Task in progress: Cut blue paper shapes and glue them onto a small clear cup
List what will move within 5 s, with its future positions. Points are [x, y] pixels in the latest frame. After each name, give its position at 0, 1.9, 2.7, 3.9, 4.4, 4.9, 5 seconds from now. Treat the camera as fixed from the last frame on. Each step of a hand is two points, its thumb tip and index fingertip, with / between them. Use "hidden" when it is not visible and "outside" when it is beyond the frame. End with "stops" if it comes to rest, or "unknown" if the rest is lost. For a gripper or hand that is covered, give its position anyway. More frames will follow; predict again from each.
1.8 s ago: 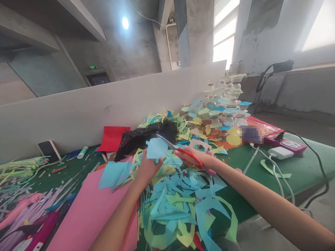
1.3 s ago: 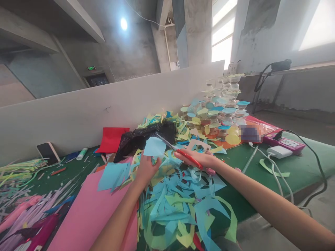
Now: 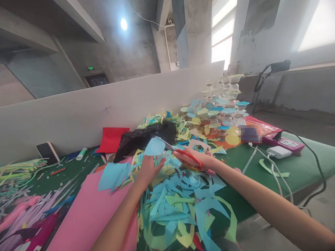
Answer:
left hand: [163, 158]/[160, 152] [158, 160]/[159, 153] [152, 154]/[155, 155] [160, 154]/[160, 148] stops

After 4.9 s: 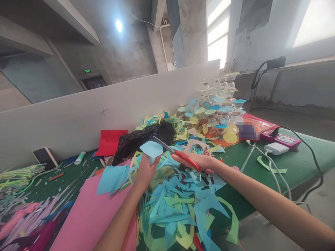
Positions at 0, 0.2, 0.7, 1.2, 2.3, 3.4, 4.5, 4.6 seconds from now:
left hand: [159, 155]/[156, 152] [159, 154]/[155, 150] [158, 154]/[153, 149] [159, 156]/[154, 148] [157, 155]/[155, 149] [158, 156]/[156, 150] [155, 153]/[150, 147] [155, 153]/[151, 147]

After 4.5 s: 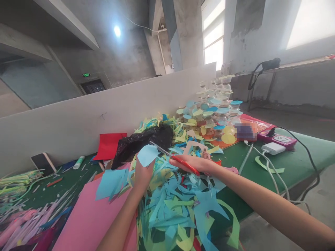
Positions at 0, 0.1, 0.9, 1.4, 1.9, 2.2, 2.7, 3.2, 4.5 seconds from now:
left hand: [155, 156]/[150, 149] [155, 156]/[151, 150] [155, 157]/[148, 149] [154, 156]/[146, 149] [155, 158]/[153, 148] [155, 159]/[154, 149] [155, 158]/[151, 149] [155, 159]/[146, 153] [153, 158]/[143, 154]

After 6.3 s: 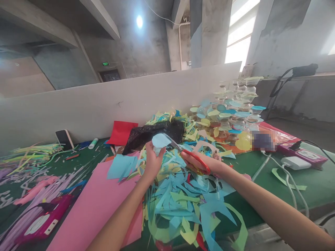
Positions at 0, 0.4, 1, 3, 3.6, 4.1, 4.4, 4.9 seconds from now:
left hand: [164, 147]/[156, 142] [163, 147]/[155, 143] [163, 147]/[153, 145] [167, 150]/[161, 143] [167, 149]/[163, 144] [167, 148]/[164, 146] [168, 150]/[165, 147] [166, 150]/[163, 149]
right hand: [181, 155]/[191, 166] [181, 155]/[191, 161] [184, 164]/[191, 169] [182, 158]/[192, 166] [183, 158]/[193, 164] [180, 153]/[194, 169] [182, 152]/[191, 166] [182, 151]/[193, 161]

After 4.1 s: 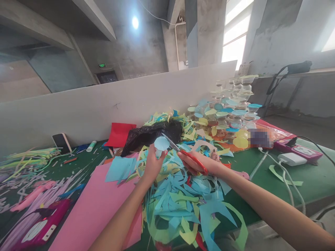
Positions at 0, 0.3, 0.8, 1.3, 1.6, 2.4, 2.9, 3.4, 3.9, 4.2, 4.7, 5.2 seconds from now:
small clear cup with blue paper top: [161, 146] [164, 145] [163, 146] [162, 146] [160, 146] [162, 146] [167, 148] [163, 147] stops
right hand: [177, 153]/[192, 169] [180, 153]/[189, 166] [180, 151]/[191, 160] [177, 158]/[189, 163] [178, 159]/[190, 162] [177, 157]/[192, 164] [178, 155]/[190, 161] [177, 157]/[189, 162] [178, 159]/[189, 163] [177, 156]/[189, 160] [177, 161]/[189, 164] [176, 159]/[189, 166]

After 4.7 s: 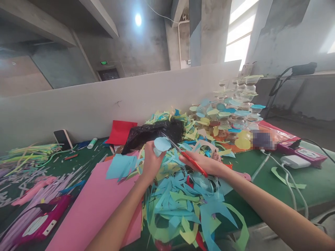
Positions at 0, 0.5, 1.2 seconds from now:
left hand: [165, 149]/[158, 145] [164, 149]/[157, 147] [158, 149]/[152, 146]

